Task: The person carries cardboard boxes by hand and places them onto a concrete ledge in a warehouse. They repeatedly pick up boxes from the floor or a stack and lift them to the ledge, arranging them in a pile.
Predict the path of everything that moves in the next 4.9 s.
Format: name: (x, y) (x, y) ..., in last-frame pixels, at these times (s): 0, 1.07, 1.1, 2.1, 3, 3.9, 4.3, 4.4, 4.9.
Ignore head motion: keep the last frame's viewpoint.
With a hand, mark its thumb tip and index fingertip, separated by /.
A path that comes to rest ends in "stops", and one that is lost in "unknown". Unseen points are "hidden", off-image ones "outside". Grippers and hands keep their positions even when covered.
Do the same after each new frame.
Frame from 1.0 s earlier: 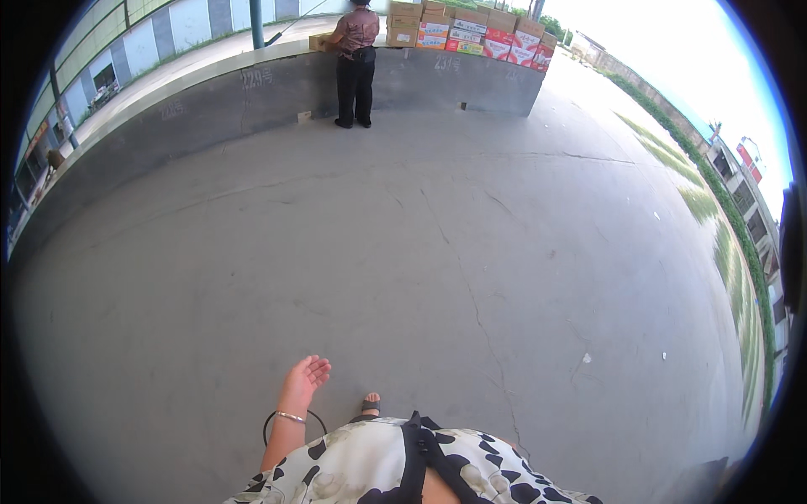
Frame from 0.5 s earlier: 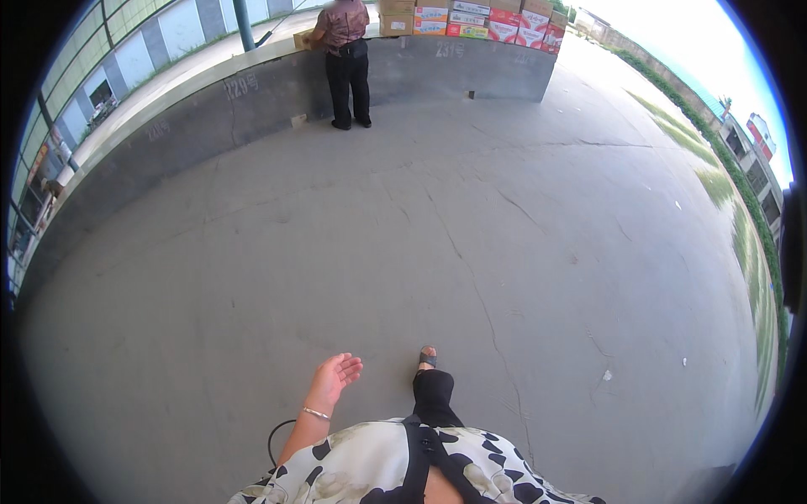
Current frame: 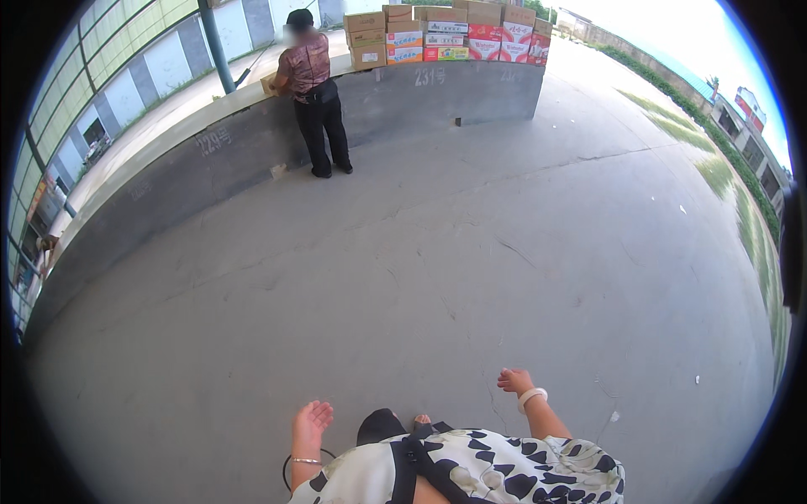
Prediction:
left hand: (310, 404)/(318, 403) (362, 299)/(370, 300) (357, 300)/(364, 302) (355, 247)/(362, 250) (342, 223)/(348, 225) (331, 74)/(326, 74) (336, 44)/(330, 47) (337, 41)/(331, 43) (344, 33)/(340, 39)
right hand: (502, 371)/(499, 376) (515, 364)/(512, 370) (514, 360)/(512, 367) (511, 293)/(510, 300) (452, 191)/(452, 198) (424, 45)/(430, 32) (428, 36)/(433, 26) stops

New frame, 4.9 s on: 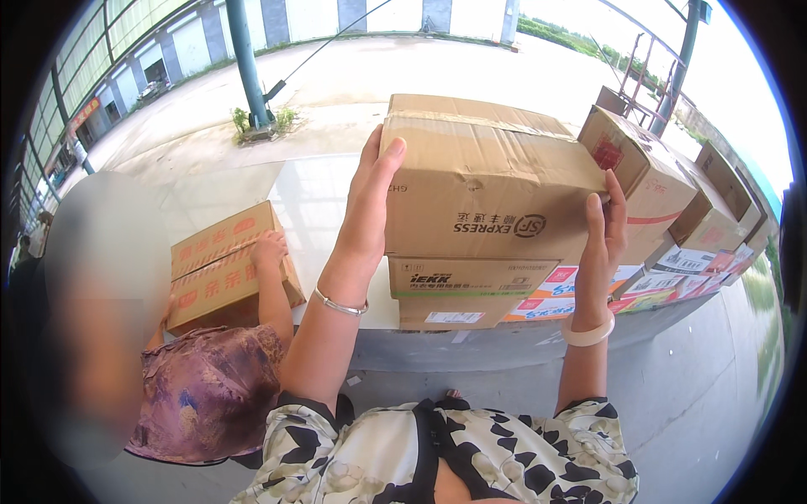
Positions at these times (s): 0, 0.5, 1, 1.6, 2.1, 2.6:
left hand: (402, 139)/(401, 124) (389, 170)/(384, 137) (371, 180)/(373, 146) (378, 184)/(380, 149) (387, 169)/(385, 135) (373, 167)/(375, 136)
right hand: (600, 199)/(608, 174) (617, 220)/(611, 190) (610, 230)/(610, 203) (610, 230)/(611, 202) (609, 218)/(606, 191) (614, 222)/(607, 194)

